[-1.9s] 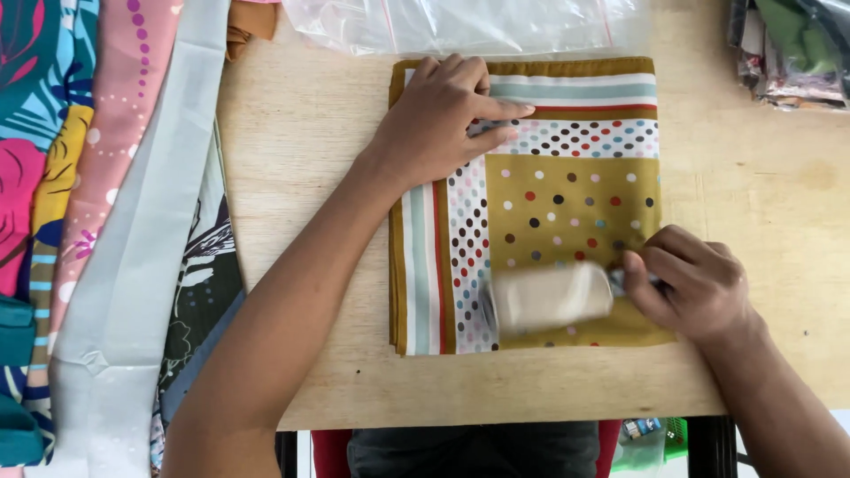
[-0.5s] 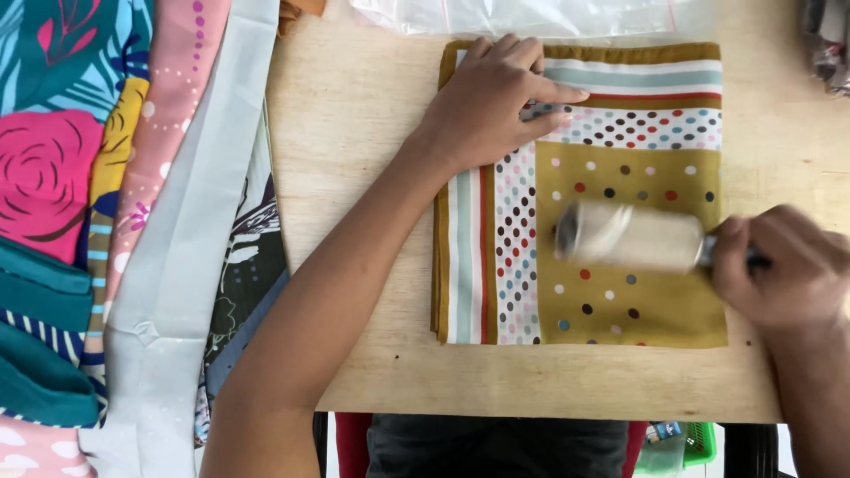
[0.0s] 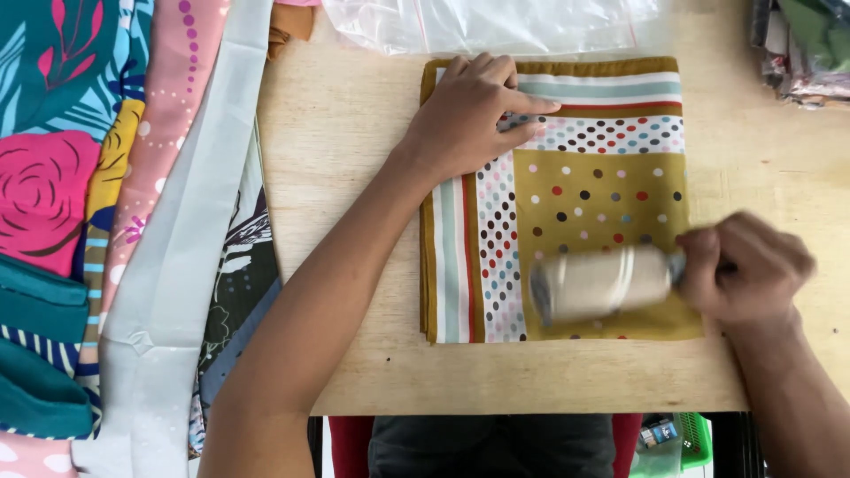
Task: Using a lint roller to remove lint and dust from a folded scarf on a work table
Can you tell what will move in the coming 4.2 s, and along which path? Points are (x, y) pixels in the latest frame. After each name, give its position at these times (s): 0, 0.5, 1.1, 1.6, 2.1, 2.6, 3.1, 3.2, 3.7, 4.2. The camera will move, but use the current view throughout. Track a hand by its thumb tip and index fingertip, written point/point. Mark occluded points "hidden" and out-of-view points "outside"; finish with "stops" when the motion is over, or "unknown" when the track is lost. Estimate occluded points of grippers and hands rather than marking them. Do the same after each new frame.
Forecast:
lint roller with beige roll and white handle: (616, 281) (548, 194) (538, 309) (536, 201) (576, 250) (668, 157) (580, 295) (574, 287) (551, 206) (531, 311)
left hand: (538, 127)/(555, 100) (531, 110)/(546, 84) (535, 108)/(547, 96) (535, 107)/(548, 93) (545, 107)/(553, 94) (546, 107)/(558, 94) (534, 109)/(545, 96) stops
right hand: (705, 217)/(684, 245) (628, 176)/(637, 210) (601, 241)/(594, 243) (607, 197)/(610, 212) (634, 217)/(654, 236) (742, 127)/(726, 170) (620, 202)/(636, 223) (617, 195)/(628, 220) (603, 224)/(616, 223) (592, 261)/(615, 281)

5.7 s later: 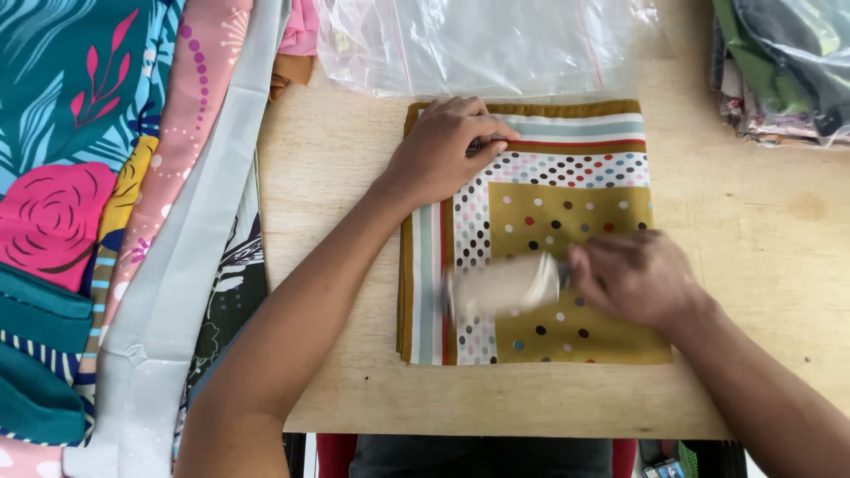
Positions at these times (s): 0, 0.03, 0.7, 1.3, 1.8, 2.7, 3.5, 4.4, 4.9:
lint roller with beige roll and white handle: (517, 283) (517, 313) (576, 234) (508, 198) (502, 109) (505, 189) (520, 228) (519, 224) (535, 90)
left hand: (501, 145)/(516, 137) (501, 145)/(515, 137) (654, 396)/(616, 379) (638, 374)/(612, 369) (640, 372)/(609, 369) (660, 378)/(624, 374) (666, 382)/(627, 377) (653, 379)/(615, 373) (644, 379)/(611, 371)
right hand: (575, 256)/(588, 281) (569, 269)/(583, 290) (634, 198)/(655, 239) (549, 131)/(565, 167) (566, 107)/(580, 147) (563, 136)/(575, 161) (573, 147)/(579, 168) (571, 138)/(584, 167) (604, 85)/(594, 137)

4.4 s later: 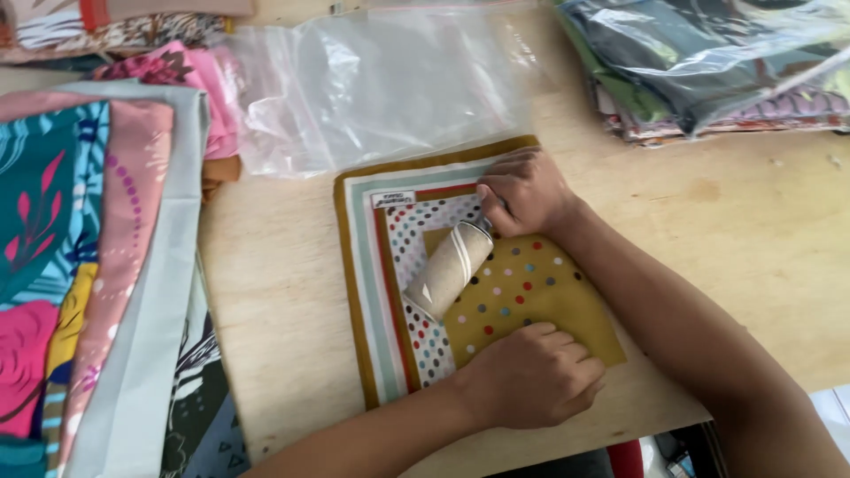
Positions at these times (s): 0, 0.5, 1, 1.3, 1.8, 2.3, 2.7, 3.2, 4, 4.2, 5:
lint roller with beige roll and white handle: (454, 263) (444, 141) (533, 189) (552, 221) (557, 264) (541, 163) (548, 231) (542, 167) (553, 234) (548, 185) (547, 224)
right hand: (477, 180)/(498, 200) (499, 127)/(506, 170) (590, 163)/(597, 199) (602, 170)/(616, 203) (600, 189)/(607, 214) (603, 156)/(626, 195) (602, 176)/(611, 207) (605, 156)/(622, 196) (608, 170)/(619, 200) (614, 157)/(622, 198) (603, 166)/(607, 201)

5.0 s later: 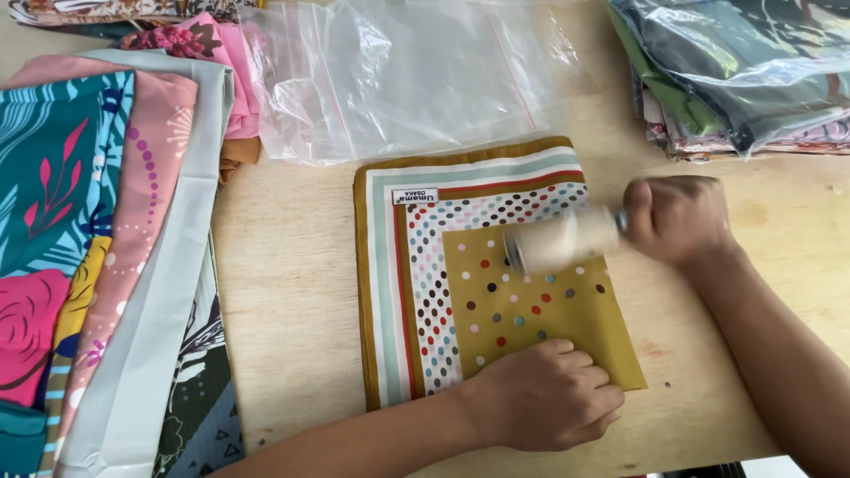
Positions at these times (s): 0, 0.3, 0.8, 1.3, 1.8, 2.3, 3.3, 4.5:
lint roller with beige roll and white handle: (574, 236) (579, 249) (571, 200) (577, 215) (587, 233) (557, 176) (559, 158) (558, 165)
right hand: (642, 180)/(642, 217) (641, 180)/(648, 215) (646, 172)/(648, 208) (643, 170)/(650, 213) (650, 177)/(650, 213) (635, 163)/(633, 196) (632, 162)/(637, 196) (592, 195)/(595, 201)

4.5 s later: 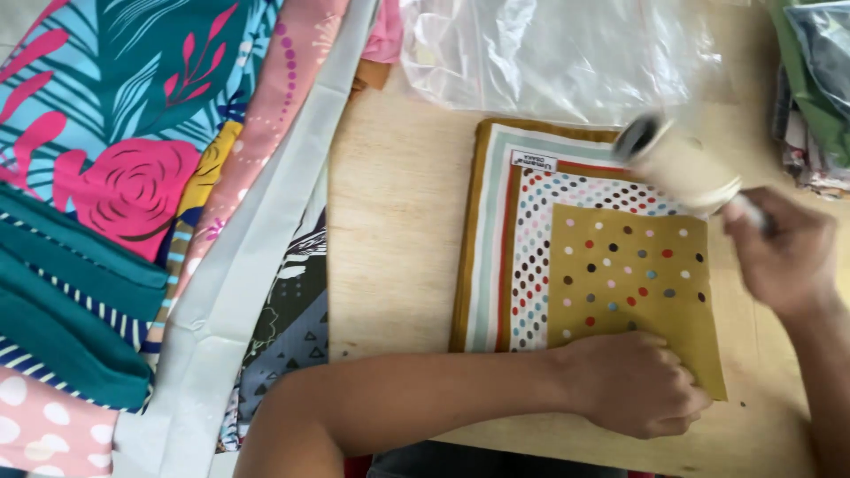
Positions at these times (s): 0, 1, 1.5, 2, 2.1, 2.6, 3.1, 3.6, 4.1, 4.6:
lint roller with beige roll and white handle: (691, 174) (537, 196) (641, 135) (673, 223) (638, 233) (584, 277) (565, 380) (624, 351) (704, 332) (715, 385)
left hand: (693, 422)/(663, 411) (694, 424)/(676, 411) (695, 426)/(670, 413) (704, 194)/(707, 207) (614, 126)/(617, 138) (563, 182)/(564, 159) (562, 180)/(564, 158) (563, 183)/(571, 152) (632, 241)/(662, 223) (635, 240)/(666, 222)
right hand: (721, 211)/(719, 218) (584, 208)/(599, 188) (686, 166)/(695, 184) (718, 247)/(720, 245) (691, 256)/(699, 245) (633, 304)/(654, 287) (617, 373)/(634, 336) (680, 350)/(704, 330) (801, 325)/(798, 365) (807, 318)/(793, 353)

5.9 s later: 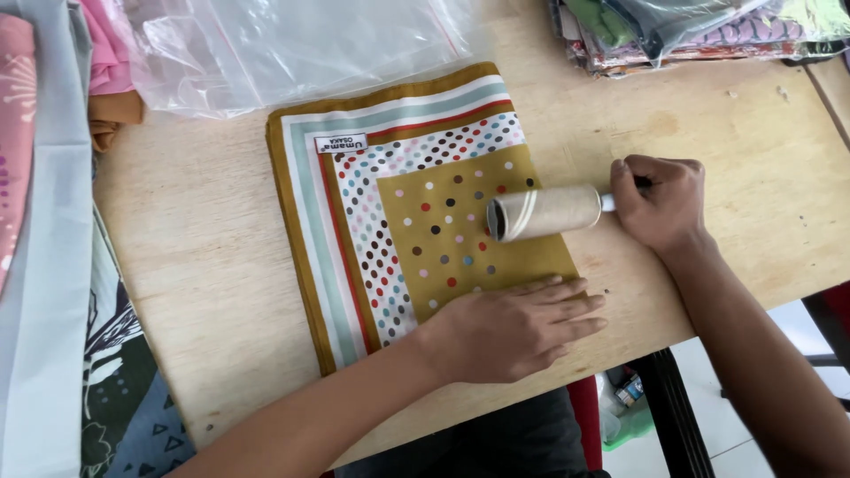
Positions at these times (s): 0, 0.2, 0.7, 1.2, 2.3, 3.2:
lint roller with beige roll and white handle: (556, 210) (542, 148) (544, 183) (526, 84) (532, 180) (495, 133)
right hand: (623, 161)/(644, 202) (609, 112)/(621, 162) (598, 105)/(605, 145) (596, 82)/(609, 136) (593, 114)/(589, 149) (570, 98)/(569, 136)

